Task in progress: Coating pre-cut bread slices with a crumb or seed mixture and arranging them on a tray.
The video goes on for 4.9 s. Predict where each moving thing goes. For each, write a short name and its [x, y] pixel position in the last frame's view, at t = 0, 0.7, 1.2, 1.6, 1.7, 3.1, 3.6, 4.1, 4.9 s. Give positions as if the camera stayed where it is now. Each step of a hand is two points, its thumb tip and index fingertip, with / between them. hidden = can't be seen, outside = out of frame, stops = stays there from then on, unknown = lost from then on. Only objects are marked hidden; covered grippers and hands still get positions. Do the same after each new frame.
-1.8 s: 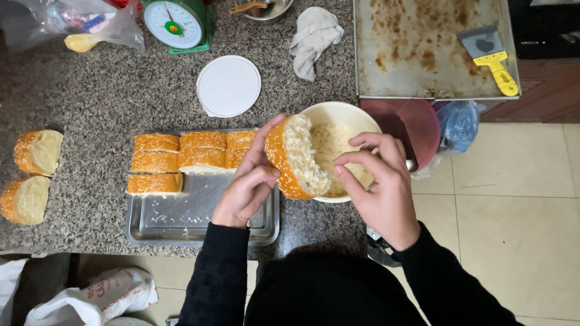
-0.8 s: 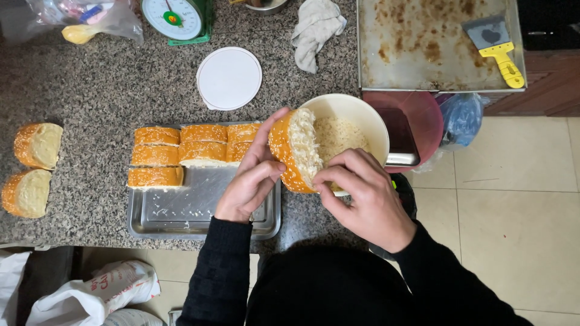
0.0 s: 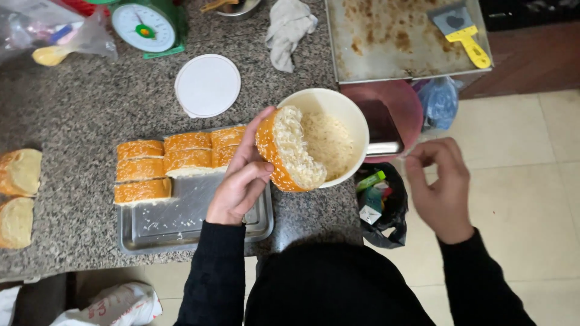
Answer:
sesame bread slice: [288, 149] [259, 157] [197, 193] [196, 188] stops
sesame bread slice: [14, 223] [14, 223] [14, 223] [14, 223] [14, 223] [7, 220] outside [111, 188] [334, 129]
left hand: [270, 168]/[268, 109] [245, 177]/[227, 120] [188, 205]/[167, 199] [175, 198]/[173, 191] [176, 199]/[171, 190] outside/[20, 238] outside [90, 188]/[80, 170] [341, 161]/[341, 106]
right hand: [412, 157]/[415, 155] [390, 158]/[389, 147] [221, 200]/[226, 190] [209, 183]/[224, 179] [207, 180]/[224, 178] [152, 166]/[151, 169] [153, 172]/[154, 174] [150, 214]/[150, 161] [413, 125]/[411, 119]

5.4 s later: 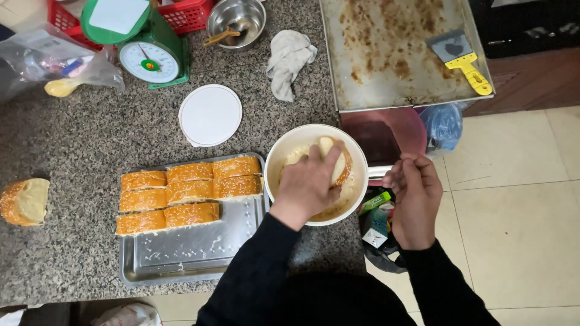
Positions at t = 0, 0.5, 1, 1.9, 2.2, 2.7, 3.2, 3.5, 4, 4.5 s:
sesame bread slice: [335, 161] [332, 166] [295, 168] [286, 165] [332, 169] [334, 189] [337, 180] [336, 176] [328, 165] [297, 183]
left hand: [340, 192]/[338, 152] [337, 195]/[336, 156] [273, 190]/[276, 130] [277, 194]/[257, 134] [302, 200]/[291, 154] [335, 217]/[349, 144] [340, 199]/[344, 166] [337, 197]/[342, 160] [331, 195]/[333, 142] [272, 198]/[279, 136]
right hand: [408, 162]/[405, 157] [401, 156]/[399, 153] [335, 170]/[330, 152] [319, 208]/[330, 167] [352, 185]/[359, 147] [348, 177]/[340, 156] [400, 144]/[395, 137] [402, 146]/[396, 140] [401, 147]/[394, 145] [330, 170]/[326, 147]

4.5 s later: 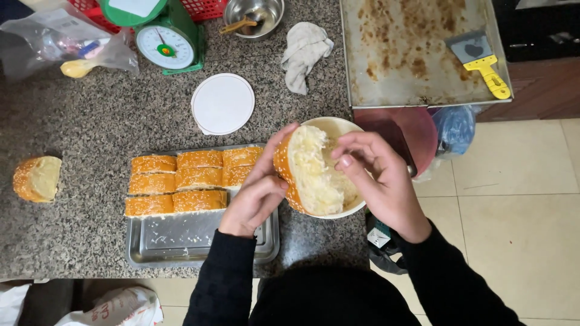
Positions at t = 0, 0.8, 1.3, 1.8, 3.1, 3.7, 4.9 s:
sesame bread slice: [310, 170] [303, 176] [285, 174] [266, 177] [230, 225] [249, 201] hidden
left hand: [281, 186]/[292, 125] [279, 192]/[288, 132] [262, 190]/[267, 132] [241, 196]/[242, 139] [220, 236]/[196, 221] [233, 222]/[225, 203] [60, 213]/[65, 214]
right hand: [342, 161]/[339, 139] [327, 181]/[322, 173] [325, 209]/[313, 188] [335, 183]/[329, 180] [258, 235]/[268, 221] [263, 201]/[276, 201] [173, 181]/[173, 176]

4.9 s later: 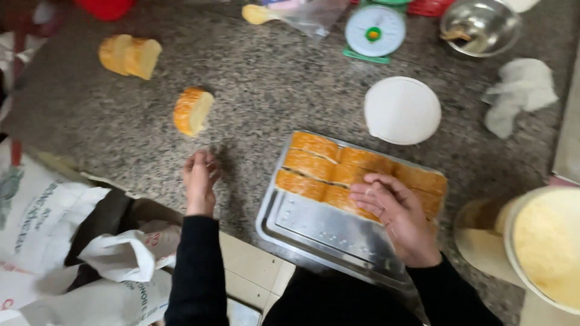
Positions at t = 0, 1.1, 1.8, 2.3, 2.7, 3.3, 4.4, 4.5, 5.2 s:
sesame bread slice: [193, 111] [197, 86] [437, 181] outside outside [540, 222] [571, 238] [569, 241] [567, 244]
left hand: [205, 152]/[204, 154] [182, 84]/[169, 92] [411, 164]/[397, 132] outside/[566, 196] outside [530, 254]/[559, 216] [545, 254]/[561, 182] [541, 258]/[558, 183] [553, 262]/[578, 193]
right hand: [376, 185]/[366, 175] [412, 182]/[410, 169] outside [574, 309]/outside outside outside outside outside outside

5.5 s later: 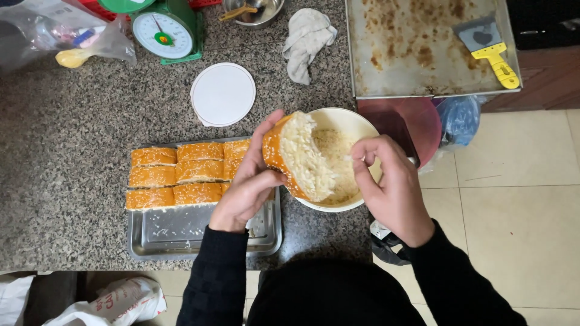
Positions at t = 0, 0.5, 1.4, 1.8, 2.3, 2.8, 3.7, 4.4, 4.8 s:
sesame bread slice: [299, 156] [285, 154] [314, 152] [352, 167] [340, 149] [345, 149] [350, 156] [321, 164] [306, 161]
left hand: [281, 181]/[278, 116] [265, 178]/[262, 115] [300, 192]/[281, 125] [347, 217]/[323, 118] [341, 178]/[351, 121] [343, 178]/[354, 135] [351, 183]/[358, 141] [304, 180]/[313, 122] [280, 177]/[285, 119]
right hand: [357, 160]/[355, 155] [350, 166]/[349, 160] [325, 192]/[342, 141] [372, 171]/[362, 132] [412, 129]/[410, 124] [422, 131]/[411, 132] [421, 138]/[411, 138] [338, 159]/[335, 153] [353, 161]/[344, 153]

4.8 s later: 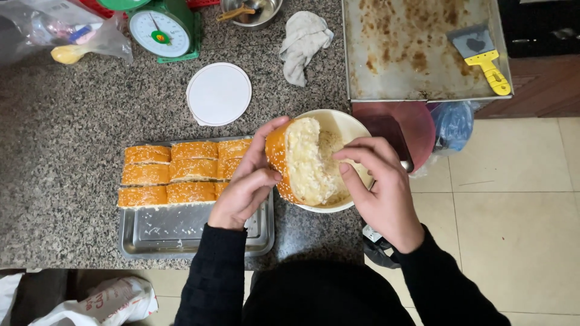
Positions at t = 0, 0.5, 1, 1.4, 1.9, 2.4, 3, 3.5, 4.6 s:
sesame bread slice: [300, 161] [242, 172] [129, 210] [99, 195] [106, 172] [65, 209] [119, 225] [129, 220] [77, 218]
left hand: [273, 176]/[280, 119] [225, 192]/[217, 133] [133, 226]/[121, 185] [100, 209]/[98, 169] [108, 179]/[126, 149] [72, 216]/[70, 194] [111, 230]/[123, 222] [119, 231]/[128, 219] outside
right hand: [346, 162]/[336, 154] [316, 179]/[308, 153] [179, 227]/[179, 206] [187, 199]/[186, 193] [298, 180]/[304, 157] [177, 227]/[169, 220] [158, 221]/[178, 218] [167, 215]/[189, 213] [72, 165]/[77, 175]

